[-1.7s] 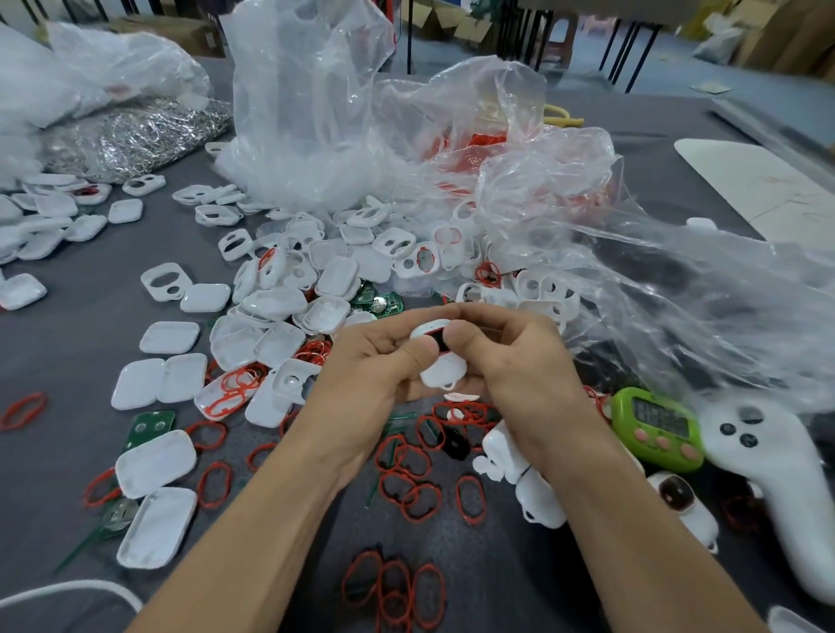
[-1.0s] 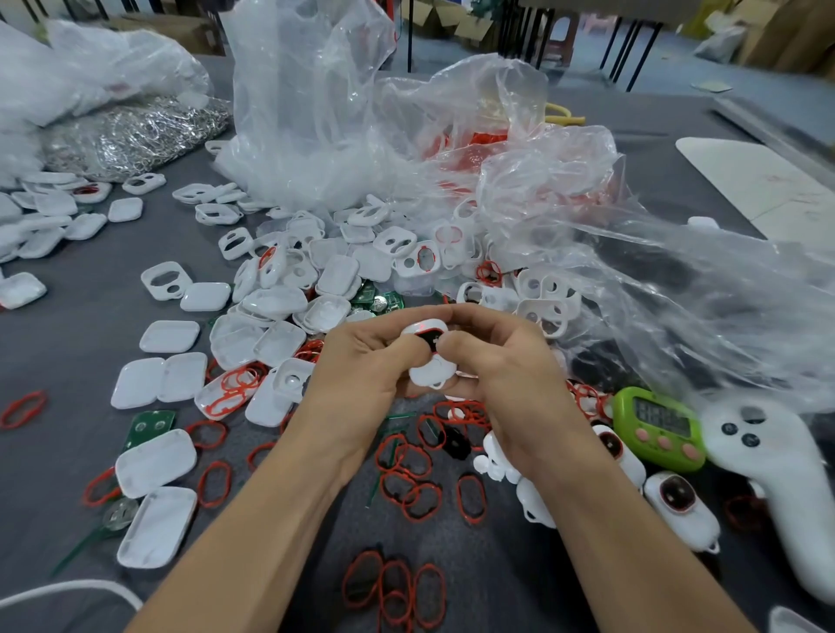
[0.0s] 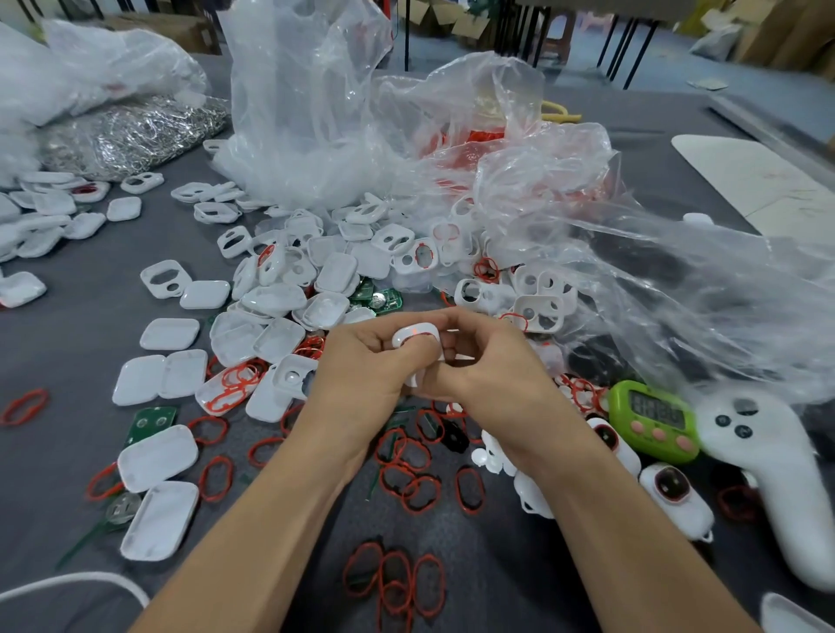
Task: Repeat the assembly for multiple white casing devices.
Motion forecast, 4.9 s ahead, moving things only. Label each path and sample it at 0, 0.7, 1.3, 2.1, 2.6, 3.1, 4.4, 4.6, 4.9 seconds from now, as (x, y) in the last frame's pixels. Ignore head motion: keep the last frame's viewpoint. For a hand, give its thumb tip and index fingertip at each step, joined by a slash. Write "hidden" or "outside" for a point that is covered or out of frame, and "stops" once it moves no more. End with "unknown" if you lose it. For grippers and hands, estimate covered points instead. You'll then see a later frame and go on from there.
assembled white casing with black lens: (417, 350) (586, 428) hidden hidden hidden hidden (635, 468) stops
white casing front shell: hidden hidden (465, 294) (445, 317) (364, 310) (387, 322) (422, 343) (405, 352) (400, 351)
red oval ring: hidden hidden hidden hidden (459, 375) (458, 368) (433, 319) (416, 331) (418, 337)
left hand: (430, 351)/(456, 319) (454, 378)/(471, 334) (380, 365)/(394, 313) (405, 337)/(402, 274) (377, 333)/(379, 289) (392, 340)/(401, 305) (432, 327)/(462, 359) (422, 355)/(444, 341) (380, 305)/(442, 328)
right hand: (411, 376)/(406, 340) (579, 443)/(568, 331) (486, 317)/(465, 274) (456, 315)/(443, 275) (466, 338)/(449, 329) (451, 359)/(446, 351) (432, 324)/(425, 310) (413, 332)/(407, 317) (419, 330)/(412, 313)

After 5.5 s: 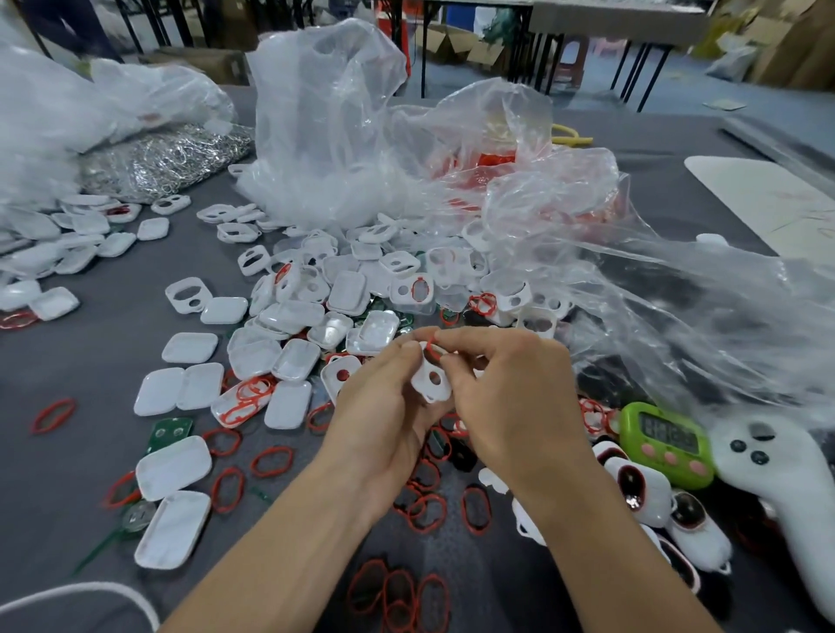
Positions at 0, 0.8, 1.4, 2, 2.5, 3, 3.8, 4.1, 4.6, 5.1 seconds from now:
white casing front shell: (431, 373) (422, 383) (431, 376) (398, 358) (373, 346) (398, 364) (447, 357) (433, 348) (424, 341) (426, 346)
red oval ring: (433, 350) (423, 356) hidden hidden hidden hidden hidden (432, 337) (424, 330) (428, 336)
black oval lens: (462, 456) (462, 456) (462, 456) (462, 456) (459, 404) (455, 348) (458, 338) hidden hidden hidden
clear plastic bag of black lenses: (705, 322) (705, 322) (705, 322) (705, 322) (705, 322) (705, 322) (705, 322) (705, 322) (749, 322) (697, 322)
left hand: (415, 349)/(446, 339) (420, 350)/(459, 356) (444, 359)/(465, 346) (439, 355)/(462, 309) (367, 330)/(379, 327) (395, 350)/(405, 349) (446, 364)/(456, 334) (426, 354)/(434, 334) (417, 349)/(421, 329) (415, 354)/(428, 336)
right hand: (439, 346)/(422, 326) (431, 366)/(429, 347) (430, 365)/(425, 330) (423, 337)/(410, 344) (444, 465)/(463, 446) (443, 369)/(444, 343) (452, 352)/(455, 325) (516, 316)/(543, 247) (685, 269)/(639, 253) (684, 320)/(672, 320)

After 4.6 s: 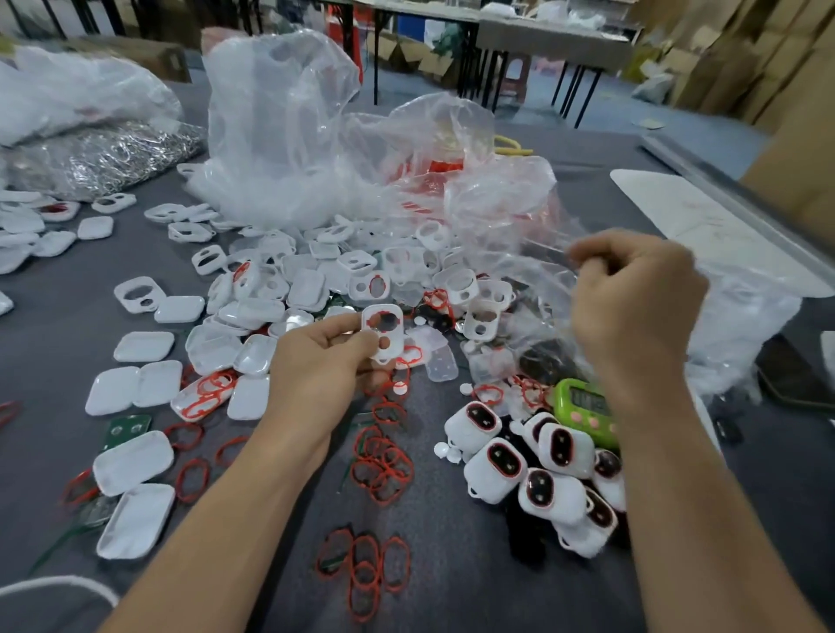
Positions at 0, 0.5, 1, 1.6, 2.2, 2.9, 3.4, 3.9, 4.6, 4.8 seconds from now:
white casing front shell: (382, 332) (384, 336) (389, 336) (387, 337) (387, 337) (383, 343) (389, 347) (407, 345) (431, 347) (445, 346)
clear plastic bag of black lenses: (652, 307) (618, 311) (618, 304) (620, 298) (630, 300) stops
handful of black oval lenses: hidden hidden hidden hidden (579, 266) (426, 413) stops
black oval lens: hidden hidden hidden hidden hidden hidden (434, 334) (419, 345) hidden hidden
left hand: (376, 339)/(380, 321) (374, 344)/(386, 326) (378, 343)/(388, 327) (376, 341)/(385, 326) (376, 343)/(385, 328) (367, 351)/(375, 331) (384, 353)/(387, 347) (410, 342)/(419, 335) (408, 349)/(419, 320) (413, 352)/(437, 322)
right hand: (600, 262)/(565, 249) (606, 308)/(596, 308) (563, 314)/(563, 318) (537, 304)/(531, 305) (511, 264)/(515, 268) (427, 356)/(413, 343) (441, 325)/(438, 336) (430, 342)/(431, 338) (424, 338)/(422, 329) (425, 342)/(412, 335)

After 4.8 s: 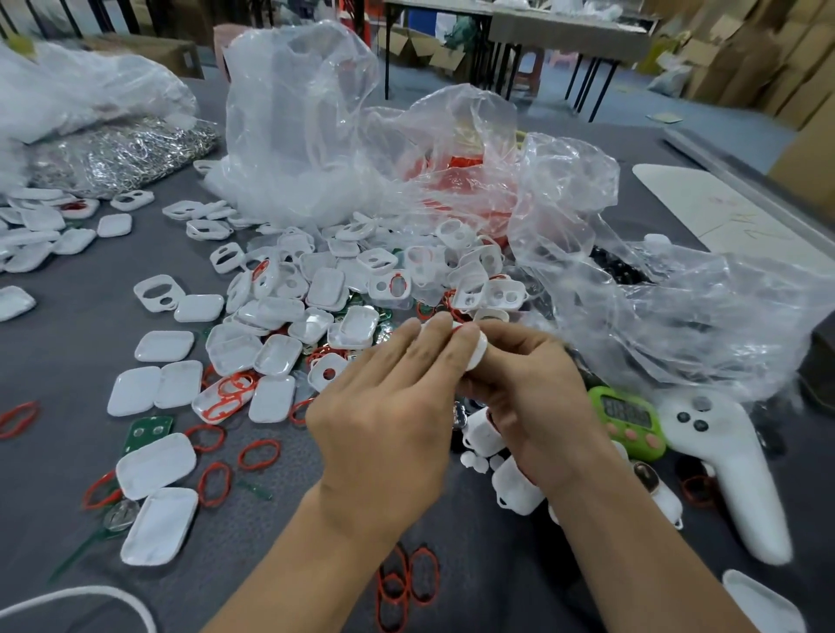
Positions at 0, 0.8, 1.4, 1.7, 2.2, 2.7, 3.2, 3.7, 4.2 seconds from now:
white casing front shell: (474, 348) (429, 333) (440, 338) (452, 368) (446, 368) (450, 379) (445, 374) (416, 360) (294, 326)
black oval lens: hidden (469, 366) (459, 348) (451, 356) (441, 355) (441, 357) (440, 359) (418, 347) hidden
left hand: (442, 355)/(467, 324) (436, 342)/(452, 313) (444, 350)/(447, 318) (451, 367)/(459, 338) (438, 363)/(452, 337) (440, 355)/(461, 343) (443, 356)/(474, 354) (408, 335)/(443, 343) (311, 323)/(315, 307)
right hand: (452, 344)/(438, 336) (479, 367)/(465, 348) (461, 355)/(457, 343) (454, 352)/(459, 352) (439, 350)/(454, 351) (438, 362)/(458, 371) (450, 358)/(450, 360) (439, 339)/(435, 350) (423, 303)/(403, 301)

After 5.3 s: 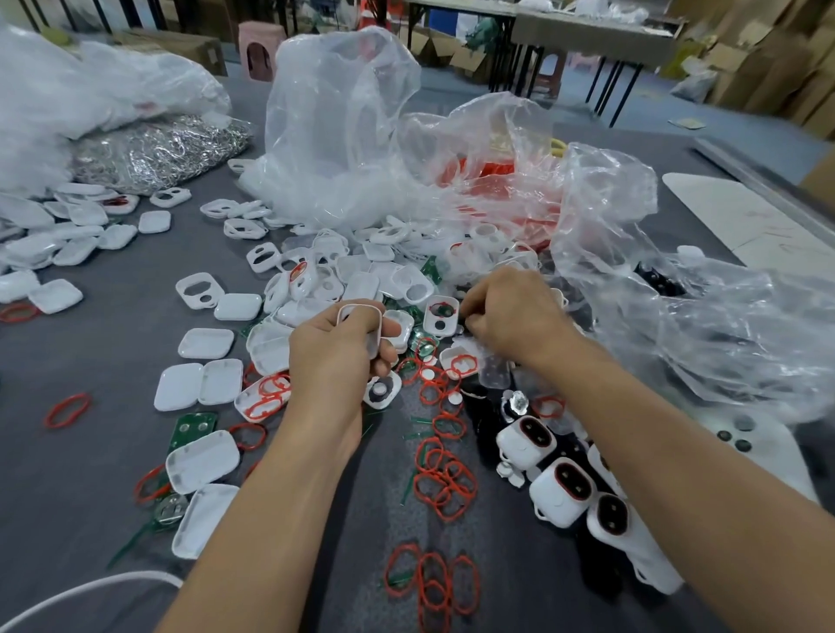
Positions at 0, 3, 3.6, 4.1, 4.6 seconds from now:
white casing front shell: (360, 329) (447, 351) (452, 359) stops
left hand: (374, 321)/(394, 320) (414, 314)/(462, 318) (410, 313)/(469, 322) (412, 317)/(468, 328) (423, 320)/(474, 333)
right hand: (470, 316)/(456, 314) (497, 331)/(484, 322) (464, 353)/(459, 326) (468, 355)/(458, 334) (459, 356)/(459, 338)

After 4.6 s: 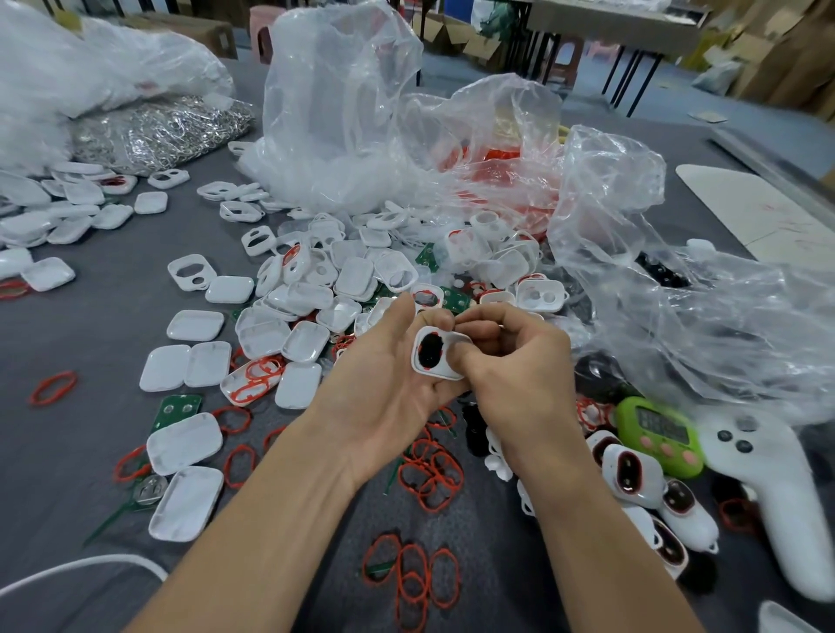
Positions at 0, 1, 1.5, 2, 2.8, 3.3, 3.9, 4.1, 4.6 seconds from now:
white casing front shell: (441, 352) (464, 326) (436, 302) (416, 293) (427, 301) (439, 317) (466, 345) (462, 341) (463, 338)
black oval lens: (431, 350) (457, 318) (425, 298) (406, 287) (416, 296) (430, 310) (461, 338) (458, 335) (452, 334)
translucent plastic insert: hidden hidden hidden hidden hidden (522, 314) (480, 339) (473, 338) (465, 338)
left hand: (414, 307)/(463, 320) (494, 338)/(481, 286) (427, 315)/(435, 279) (405, 300)/(412, 263) (416, 307)/(424, 272) (429, 321)/(436, 286) (468, 366)/(476, 315) (457, 359)/(471, 308) (455, 366)/(459, 310)
right hand: (451, 345)/(450, 326) (461, 331)/(464, 312) (547, 306)/(540, 308) (465, 357)/(477, 355) (487, 356)/(478, 361) (537, 321)/(531, 318) (508, 310)/(500, 316) (484, 321)/(492, 311) (480, 327)/(487, 341)

